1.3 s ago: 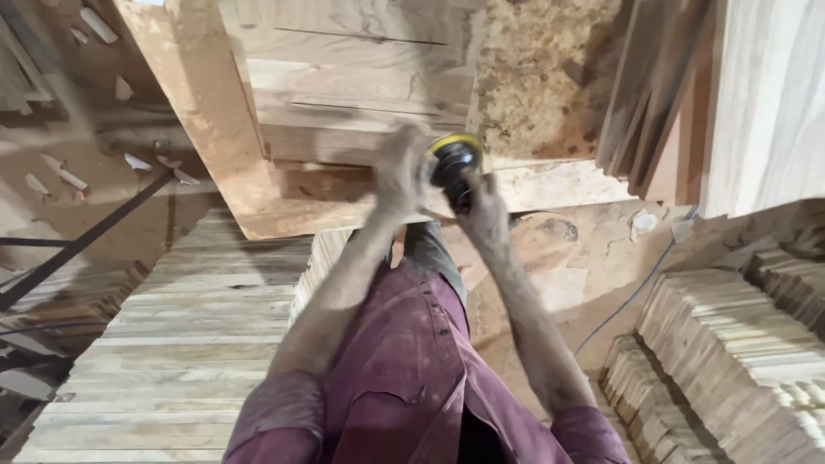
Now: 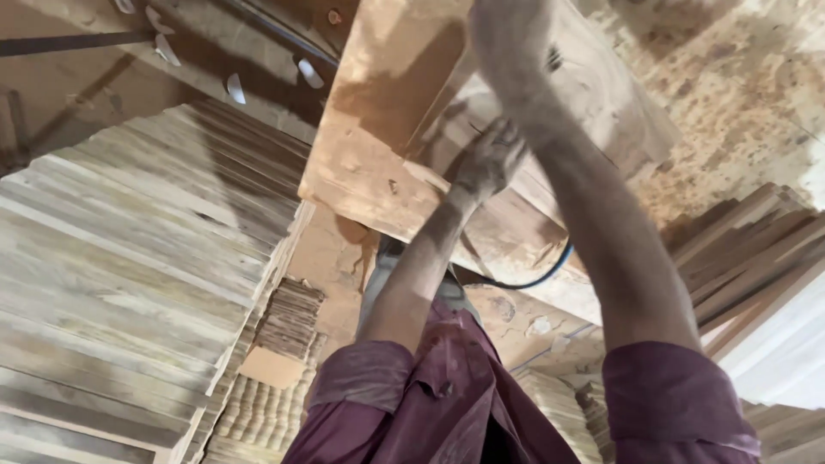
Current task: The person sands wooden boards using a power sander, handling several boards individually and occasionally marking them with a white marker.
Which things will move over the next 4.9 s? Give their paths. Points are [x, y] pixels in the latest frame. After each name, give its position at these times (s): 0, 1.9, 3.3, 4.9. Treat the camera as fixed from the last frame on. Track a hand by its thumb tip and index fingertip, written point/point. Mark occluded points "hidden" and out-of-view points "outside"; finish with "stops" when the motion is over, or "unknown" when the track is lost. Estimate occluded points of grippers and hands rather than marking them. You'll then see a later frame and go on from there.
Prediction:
black and yellow power sander: hidden [536, 350] [585, 279] [580, 178]
left hand: [533, 157]/[536, 125] outside [534, 202]/[529, 190] [513, 206]/[505, 195]

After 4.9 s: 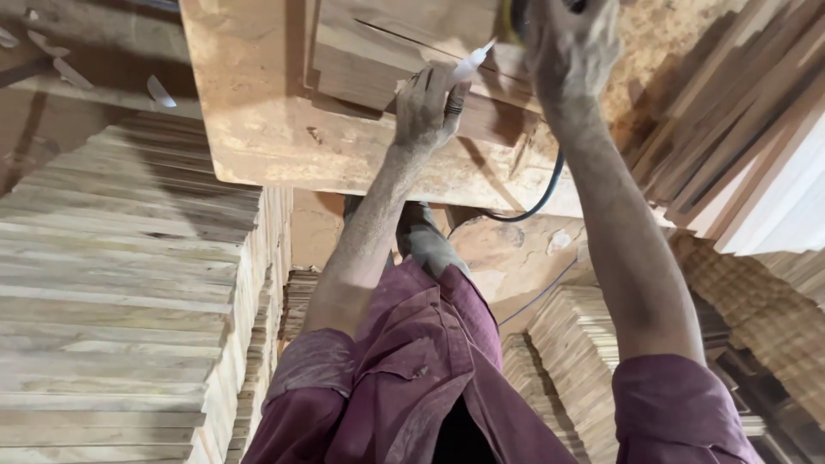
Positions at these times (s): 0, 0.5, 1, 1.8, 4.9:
black and yellow power sander: [531, 15] [540, 30] [549, 44] [566, 5] [563, 89]
white marker with pointed tip: [472, 62] [508, 94] [504, 81] [472, 16] outside
left hand: [464, 82]/[453, 75] [505, 102]/[492, 97] [499, 94]/[484, 90] [473, 32]/[459, 39] outside

